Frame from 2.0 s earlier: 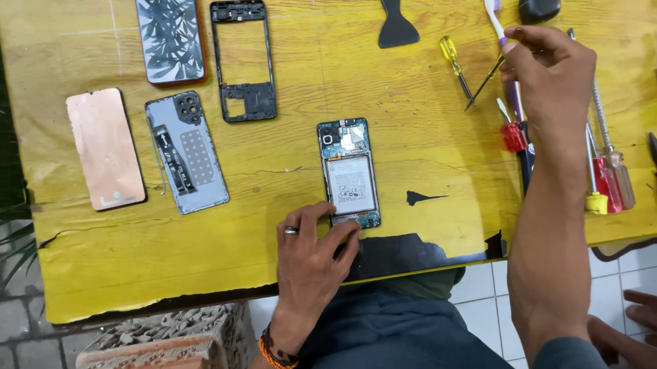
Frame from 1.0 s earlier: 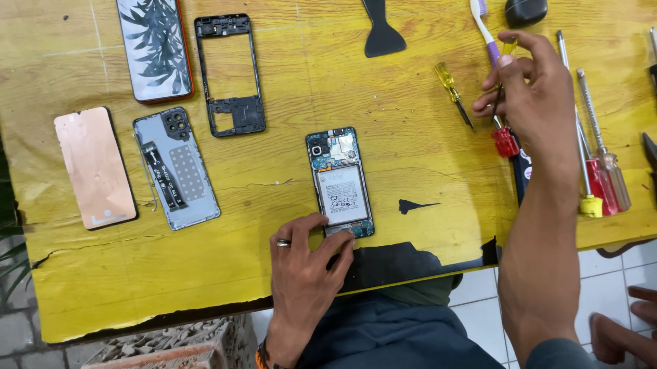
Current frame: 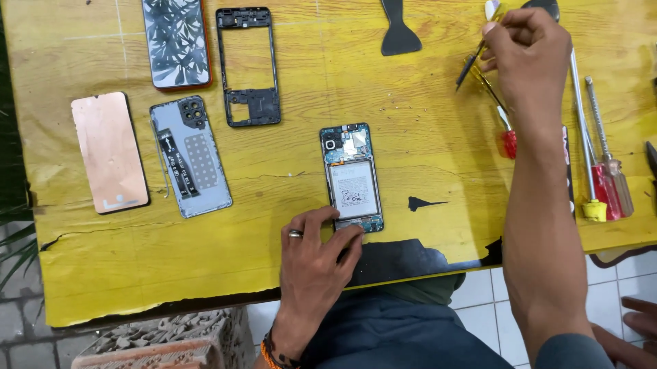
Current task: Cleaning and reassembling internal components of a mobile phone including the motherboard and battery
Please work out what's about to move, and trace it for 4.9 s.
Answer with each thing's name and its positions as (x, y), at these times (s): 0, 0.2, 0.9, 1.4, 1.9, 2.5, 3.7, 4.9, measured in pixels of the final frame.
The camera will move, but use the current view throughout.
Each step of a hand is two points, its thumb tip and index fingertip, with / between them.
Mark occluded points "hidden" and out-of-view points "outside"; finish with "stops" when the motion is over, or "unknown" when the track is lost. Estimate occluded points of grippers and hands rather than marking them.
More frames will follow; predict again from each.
small yellow-handled screwdriver: (481, 45) (482, 33) (482, 29) (470, 137) (468, 253) (477, 269) (492, 278) (468, 265)
small black magnet bar: (465, 72) (462, 50) (467, 44) (432, 145) (429, 257) (433, 271) (442, 278) (431, 271)
left hand: (356, 235)/(356, 231) (357, 233)/(357, 230) (358, 233)/(357, 230) (360, 232)/(355, 230) (397, 268)/(380, 251) (396, 270)/(387, 261) (399, 273)/(390, 266) (419, 282)/(415, 275)
right hand: (488, 27)/(494, 30) (495, 14)/(499, 19) (487, 15)/(486, 18) (514, 123)/(522, 116) (508, 257)/(519, 237) (517, 277)/(524, 255) (532, 286)/(534, 262) (496, 257)/(503, 241)

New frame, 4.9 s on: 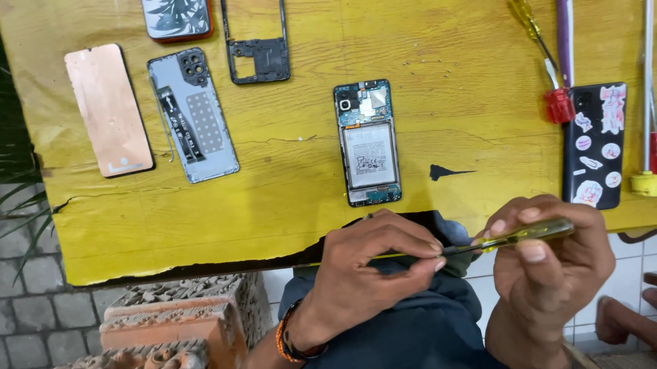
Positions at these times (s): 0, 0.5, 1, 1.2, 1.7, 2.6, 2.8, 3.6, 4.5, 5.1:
small yellow-handled screwdriver: (533, 29) (533, 29) (540, 36) (466, 167) (452, 186) (503, 212) (513, 233) (513, 238) (506, 242) (466, 204)
small yellow-handled screwdriver: (497, 243) (518, 73) (518, 88) stops
small black magnet bar: (457, 250) (417, 223) (412, 206) (420, 201) (430, 210) (455, 216) (460, 232) (464, 235) (458, 237) (431, 204)
left hand: (441, 260)/(437, 253) (412, 234)/(409, 228) (403, 220)/(400, 211) (415, 214)/(407, 209) (425, 223)/(417, 216) (414, 238)/(404, 235) (419, 247)/(409, 238) (425, 254)/(415, 247) (423, 248)/(417, 238) (363, 209)/(368, 201)
right hand: (530, 235)/(540, 218) (514, 65)/(531, 47) (538, 29)/(552, 16) (476, 158)/(488, 130) (460, 183)/(475, 152) (538, 217)/(563, 179) (552, 248)/(580, 213) (552, 250)/(587, 223) (535, 253)/(573, 233) (482, 206)/(518, 190)

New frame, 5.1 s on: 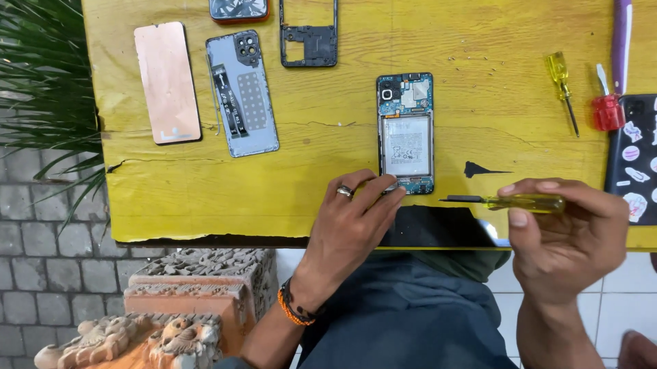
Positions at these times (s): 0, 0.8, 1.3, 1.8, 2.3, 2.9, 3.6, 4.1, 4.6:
small yellow-handled screwdriver: (500, 203) (450, 189) (440, 193) (429, 194) (440, 197) (429, 205) (443, 196) stops
small black magnet bar: (464, 199) (427, 190) (420, 192) (419, 195) (418, 198) hidden hidden hidden hidden
left hand: (394, 199)/(400, 191) (396, 190)/(396, 193) (398, 192)/(397, 192) (396, 193)/(397, 190) (396, 194)/(395, 194) (419, 195)/(423, 191) (429, 192)/(435, 190) stops
right hand: (518, 204)/(557, 192) (456, 193)/(479, 177) (441, 198)/(463, 182) (426, 203)/(436, 188) (428, 200)/(457, 192) (386, 202)/(446, 210) (423, 209)/(455, 194) (414, 209)/(443, 193) (416, 209)/(439, 191)

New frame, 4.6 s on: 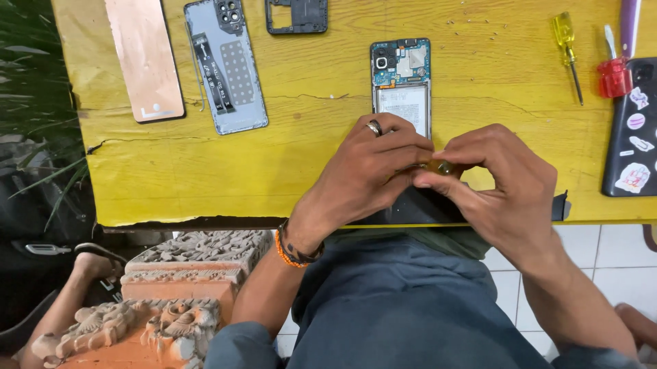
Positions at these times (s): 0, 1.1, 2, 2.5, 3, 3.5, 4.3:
small yellow-handled screwdriver: (437, 166) hidden (436, 169) (435, 165) (431, 164) (436, 162) (438, 151)
left hand: (425, 167)/(431, 159) (405, 162)/(420, 141) (437, 168)/(421, 157) (435, 165)/(426, 153) (426, 173)/(424, 146) (401, 167)/(398, 159) (395, 166)/(392, 158)
right hand: (414, 180)/(438, 159) (453, 161)/(428, 165) (434, 174)/(429, 150) (432, 173)/(433, 146) (427, 173)/(435, 148) (443, 164)/(442, 144) (451, 147)/(452, 137)

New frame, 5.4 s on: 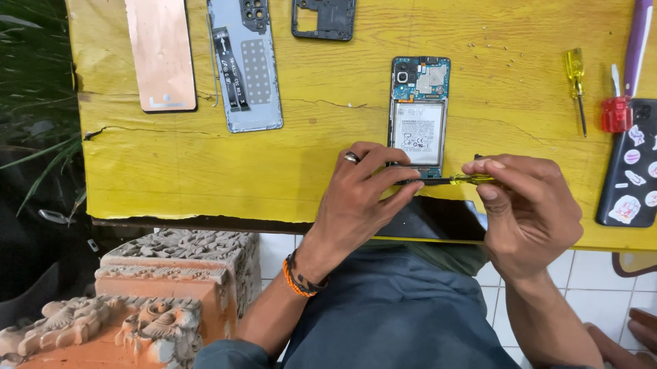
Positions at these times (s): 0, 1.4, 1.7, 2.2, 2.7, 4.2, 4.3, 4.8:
small yellow-handled screwdriver: (460, 179) (476, 196) (472, 181) (456, 173) (451, 172) (451, 180) (448, 178) (448, 174)
small black magnet bar: (436, 181) (450, 195) (448, 181) (434, 174) (430, 174) hidden hidden hidden
left hand: (419, 179)/(413, 176) (435, 191)/(430, 187) (418, 184)/(416, 171) (406, 179)/(404, 181) (405, 179)/(403, 181) (443, 177)/(440, 169) (433, 172)/(435, 170) (429, 165)/(447, 165)
right hand: (486, 179)/(491, 167) (501, 204)/(516, 190) (495, 186)/(505, 172) (469, 173)/(478, 161) (462, 171)/(469, 163) (427, 189)/(444, 169) (434, 188)/(440, 161) (431, 182)/(459, 167)

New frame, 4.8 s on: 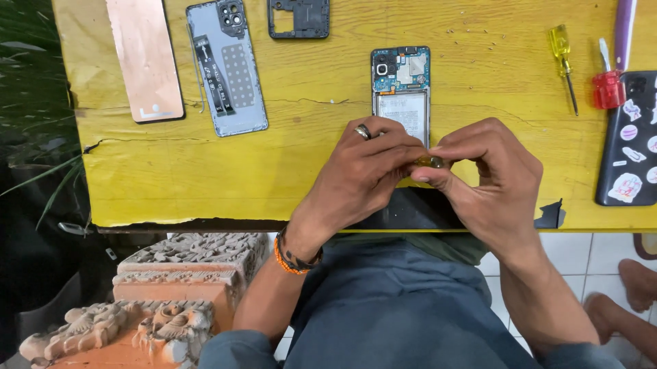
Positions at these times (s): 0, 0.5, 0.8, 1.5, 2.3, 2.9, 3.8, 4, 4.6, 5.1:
small yellow-handled screwdriver: (428, 162) (429, 161) (424, 164) (439, 164) (525, 165) stops
left hand: (410, 154)/(427, 153) (417, 157)/(418, 154) (413, 160)/(425, 156) (423, 162)/(434, 159) (384, 179)/(389, 166) (399, 175)/(407, 166) outside/(522, 354) (473, 308)/(500, 299) (407, 170)/(414, 161) (411, 173)/(413, 160)
right hand: (412, 171)/(439, 155) (407, 162)/(415, 144) (419, 155)/(419, 154) (433, 154)/(436, 155) (591, 157)/(576, 146) (588, 146)/(572, 142) stops

